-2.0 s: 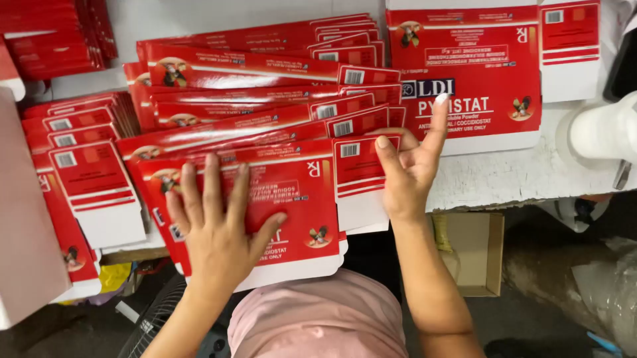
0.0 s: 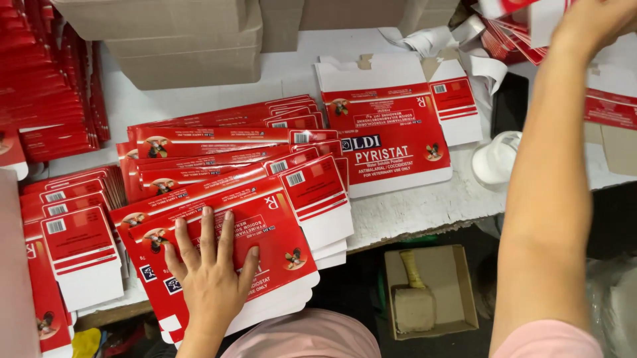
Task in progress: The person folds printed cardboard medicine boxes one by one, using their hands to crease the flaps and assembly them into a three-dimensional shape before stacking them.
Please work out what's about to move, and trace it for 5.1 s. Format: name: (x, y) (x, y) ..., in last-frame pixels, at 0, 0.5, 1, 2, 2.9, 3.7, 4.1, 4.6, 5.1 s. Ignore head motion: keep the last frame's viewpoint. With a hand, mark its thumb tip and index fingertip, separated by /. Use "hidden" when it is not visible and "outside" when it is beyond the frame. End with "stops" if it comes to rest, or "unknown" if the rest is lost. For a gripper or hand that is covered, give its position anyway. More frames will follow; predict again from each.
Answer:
red Pyristat medicine carton: (390, 124) (391, 123) (364, 168) (293, 289) (252, 251) (260, 247) (259, 245) (255, 249) (256, 256)
white plastic glue cup: (498, 161) (498, 161) (498, 161) (498, 161) (498, 161) (519, 166) (521, 167) (503, 190) (503, 190)
left hand: (255, 248)/(227, 214) (258, 244)/(230, 207) (259, 253)/(236, 213) (180, 226)/(200, 218) (231, 249)/(165, 207) (230, 245)/(169, 205) (232, 247)/(172, 206) (230, 245)/(163, 211) (226, 247)/(161, 215)
right hand: outside (447, 93)/(497, 29) unknown

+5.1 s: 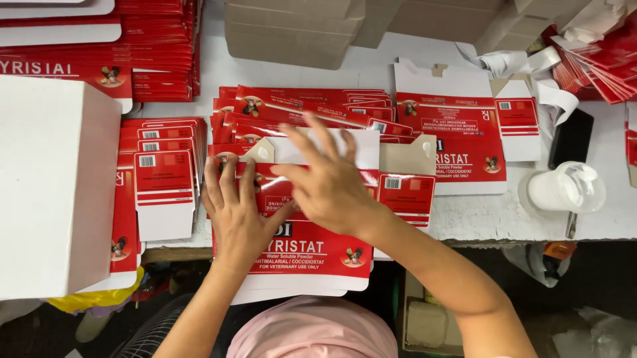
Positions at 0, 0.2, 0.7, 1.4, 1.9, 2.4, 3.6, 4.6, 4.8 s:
red Pyristat medicine carton: (317, 214) (312, 210) (344, 217) (312, 220) (347, 223) (307, 220) (257, 229) stops
red Pyristat medicine carton: (458, 127) (458, 127) (458, 127) (458, 127) (458, 127) (458, 127) hidden (355, 230) (347, 235)
left hand: (290, 202)/(248, 159) (291, 201)/(244, 174) (282, 179)/(284, 151) (310, 193)/(260, 145) (315, 201)/(262, 146) (311, 200)/(256, 140) (325, 203)/(318, 168) (271, 171)/(282, 164) (255, 178)/(265, 184)
right hand: (299, 181)/(281, 160) (360, 176)/(377, 138) (429, 169)/(485, 125) (355, 184)/(355, 171) (445, 176)/(463, 139) (397, 155)/(442, 118) unknown

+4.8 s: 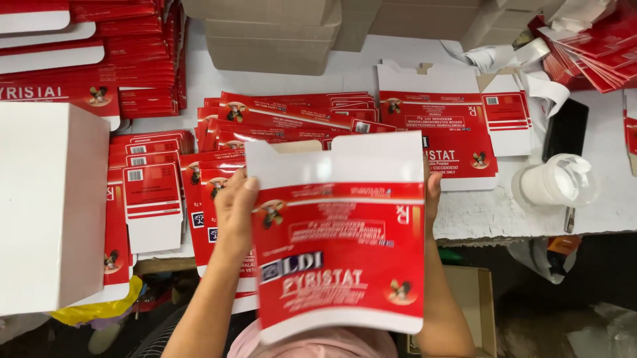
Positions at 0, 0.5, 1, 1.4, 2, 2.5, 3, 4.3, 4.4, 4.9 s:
red Pyristat medicine carton: (338, 239) (300, 219) (297, 213) (299, 220) (290, 225) (316, 244) (296, 232) (289, 224) stops
left hand: (243, 186)/(254, 192) (279, 210)/(229, 168) (281, 209)/(230, 175) (276, 212)/(227, 177) (257, 213)/(216, 196) (255, 199)/(259, 193) (296, 204)/(245, 165) (298, 198)/(313, 168) (307, 203)/(315, 170) (326, 214)/(311, 171)
right hand: (442, 178)/(411, 151) (387, 181)/(421, 131) (370, 177)/(394, 140) (260, 197)/(237, 169) (355, 177)/(386, 137) (389, 182)/(415, 146) (335, 180)/(329, 161) (394, 155)/(439, 116) (423, 136)/(472, 99) (488, 108)/(557, 71)

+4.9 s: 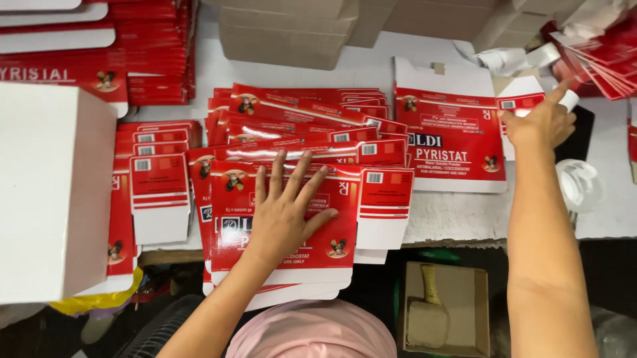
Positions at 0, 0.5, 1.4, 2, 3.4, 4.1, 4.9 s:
red Pyristat medicine carton: (458, 127) (475, 95) (300, 249) (316, 220) (319, 209) (311, 213) (300, 217)
white plastic glue cup: (577, 186) (577, 186) (577, 186) (589, 197) (573, 192) stops
left hand: (336, 212)/(324, 167) (305, 196)/(304, 170) (217, 181)/(223, 174) (287, 210)/(240, 156) (293, 204)/(250, 159) (290, 202)/(237, 156) (229, 208)/(229, 182)
right hand: (504, 113)/(579, 79) (548, 168)/outside (438, 195)/(420, 178) (528, 194)/(585, 169) (422, 186)/(446, 151) (294, 201)/(285, 156) (404, 173)/(466, 127)

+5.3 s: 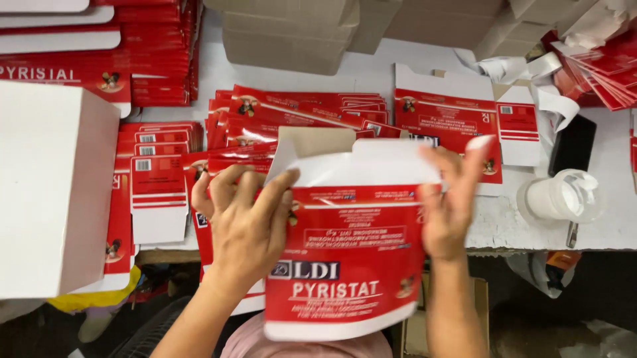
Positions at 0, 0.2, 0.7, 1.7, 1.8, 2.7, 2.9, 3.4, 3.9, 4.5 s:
red Pyristat medicine carton: (343, 239) (321, 233) (305, 223) (297, 225) (300, 225) (297, 217) (297, 217) (297, 217) hidden hidden
red Pyristat medicine carton: (458, 129) (458, 129) (458, 129) (458, 129) (458, 129) (462, 108) (276, 235) (344, 236) (305, 216) (303, 210)
left hand: (285, 194)/(292, 173) (250, 184)/(252, 186) (298, 202)/(254, 151) (305, 200)/(242, 143) (308, 200)/(258, 147) (299, 192)/(297, 176) (263, 186)/(262, 174) (263, 168)/(269, 160) (273, 195)/(232, 158) (285, 202)/(243, 159)
right hand: (423, 178)/(511, 123) (384, 170)/(406, 132) (345, 213)/(339, 197) (402, 162)/(453, 124) (438, 132)/(491, 101) (563, 192)/(623, 159) (425, 180)/(480, 133) (445, 195)/(431, 154) (404, 188)/(445, 138) (395, 180)/(415, 156)

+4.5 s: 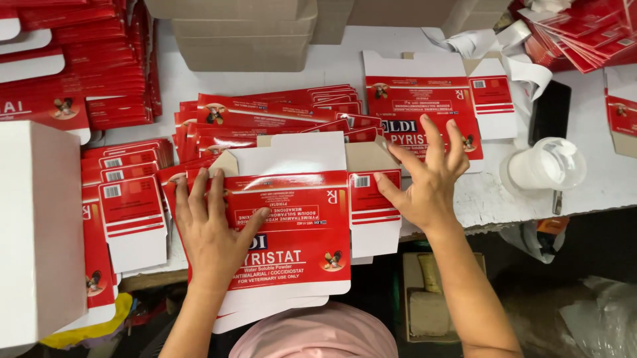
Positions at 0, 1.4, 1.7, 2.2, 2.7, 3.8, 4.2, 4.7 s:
red Pyristat medicine carton: (287, 217) (292, 210) (292, 211) (281, 220) (262, 222) (282, 223) (279, 231) (294, 237)
left hand: (266, 211)/(218, 173) (261, 213)/(217, 171) (263, 208)/(218, 169) (264, 207)/(209, 173) (261, 206)/(205, 188) (264, 195)/(224, 158) (287, 199)/(222, 149) (266, 203)/(235, 182)
right hand: (375, 175)/(392, 149) (518, 186)/(537, 172) (559, 196)/(553, 173) (257, 192)/(228, 170) (331, 173)/(354, 128) (320, 146)/(325, 113) (346, 208)/(340, 196) (395, 174)/(401, 134)

